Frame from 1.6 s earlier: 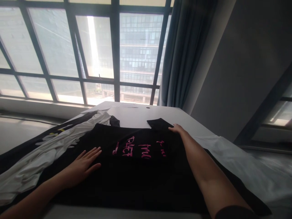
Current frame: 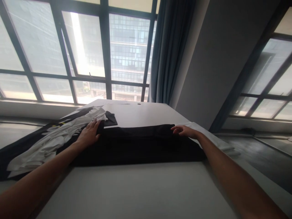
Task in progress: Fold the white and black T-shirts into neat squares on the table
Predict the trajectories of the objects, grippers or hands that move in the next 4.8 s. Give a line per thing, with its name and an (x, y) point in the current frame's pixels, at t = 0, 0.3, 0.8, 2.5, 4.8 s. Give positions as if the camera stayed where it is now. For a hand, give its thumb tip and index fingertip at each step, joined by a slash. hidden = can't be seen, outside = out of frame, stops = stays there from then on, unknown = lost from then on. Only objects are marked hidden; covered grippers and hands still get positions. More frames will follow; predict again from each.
left hand: (99, 133)/(99, 120) (97, 133)/(110, 128) (90, 126)/(94, 124) (93, 127)/(90, 127) unknown
right hand: (180, 136)/(171, 131) (181, 141)/(170, 137) (179, 133)/(176, 131) (172, 127)/(173, 123) (195, 150)/(194, 149)

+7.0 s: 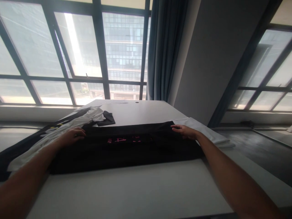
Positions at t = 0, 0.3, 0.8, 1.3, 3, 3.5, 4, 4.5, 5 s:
black T-shirt with pink print: (129, 146) (129, 146) (129, 146) (130, 146) (128, 146) (126, 141) (128, 131) (128, 132) (128, 134)
left hand: (86, 137)/(85, 137) (84, 133)/(83, 132) (84, 137)/(82, 137) (84, 139)/(82, 139) (83, 135)/(88, 129) (89, 133)/(89, 130) (99, 137)/(100, 137) (106, 137)/(101, 133) (98, 146)/(105, 139)

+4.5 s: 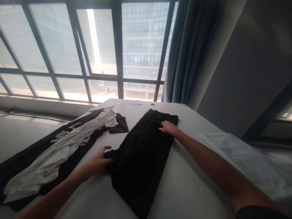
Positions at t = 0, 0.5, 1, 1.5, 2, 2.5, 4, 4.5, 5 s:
black T-shirt with pink print: (144, 149) (146, 157) (165, 173) (181, 184) (180, 187) (193, 214) (172, 159) (180, 169) (176, 167)
left hand: (117, 160)/(112, 148) (106, 175)/(116, 159) outside/(139, 207) outside/(153, 212) outside/(151, 216) outside (147, 169)/(142, 152) (149, 181)/(145, 167) (143, 184)/(143, 176)
right hand: (159, 128)/(161, 125) (154, 156)/(158, 152) (185, 175)/(184, 173) (226, 196)/(206, 180) (224, 205)/(204, 190) outside (201, 172)/(198, 157) (217, 185)/(205, 164) (215, 194)/(207, 176)

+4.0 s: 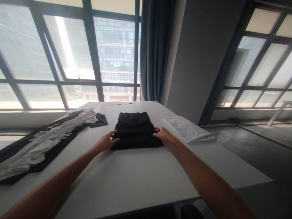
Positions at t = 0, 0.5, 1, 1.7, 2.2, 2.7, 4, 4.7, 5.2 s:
black T-shirt with pink print: (136, 131) (136, 130) (136, 132) (135, 141) (135, 141) (136, 142) (135, 135) (129, 137) (128, 136)
left hand: (119, 139)/(117, 132) (117, 138)/(116, 135) (115, 145)/(116, 143) (130, 146)/(130, 139) (119, 141)/(118, 133) (116, 133)/(116, 129) (111, 144)/(116, 146) (111, 136)/(110, 128) (114, 135)/(115, 129)
right hand: (154, 135)/(154, 128) (154, 133)/(153, 128) (158, 142)/(157, 136) (145, 136)/(145, 129) (149, 134)/(150, 129) (154, 132)/(151, 129) (157, 137)/(155, 137) (147, 131)/(145, 127) (145, 131)/(144, 127)

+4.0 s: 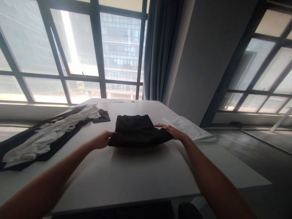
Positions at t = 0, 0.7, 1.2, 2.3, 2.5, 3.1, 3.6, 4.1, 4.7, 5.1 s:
black T-shirt with pink print: (138, 132) (131, 134) (130, 133) (129, 133) (129, 133) (129, 133) (131, 133) (135, 127) (182, 117) (184, 123)
left hand: (114, 139)/(119, 141) (114, 132)/(113, 125) (117, 131)/(118, 126) (127, 126)/(124, 123) (120, 124)/(115, 122) (122, 133)/(119, 128) (114, 135)/(111, 129) (112, 134)/(111, 131) (114, 137)/(112, 133) (113, 138)/(112, 133)
right hand: (159, 135)/(157, 135) (149, 129)/(147, 125) (148, 129)/(146, 125) (130, 126)/(131, 121) (137, 123)/(141, 120) (142, 126)/(146, 123) (144, 125)/(148, 122) (152, 119)/(151, 112) (192, 118)/(199, 116) (195, 125)/(206, 121)

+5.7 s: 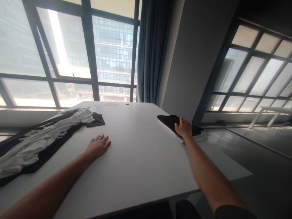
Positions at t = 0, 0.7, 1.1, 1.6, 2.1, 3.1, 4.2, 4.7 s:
white T-shirt: (41, 137) (41, 137) (41, 137) (47, 132) (75, 132) (128, 133) (124, 144) (124, 144)
left hand: (109, 142)/(108, 137) (97, 129)/(94, 125) (98, 124)/(96, 125) (65, 126)/(57, 128) unknown
right hand: (176, 125)/(180, 119) (160, 129)/(161, 125) (155, 133)/(155, 131) (155, 133)/(154, 132) (152, 135)/(150, 128) (156, 117)/(159, 124) (161, 126)/(160, 125) (159, 137)/(161, 137)

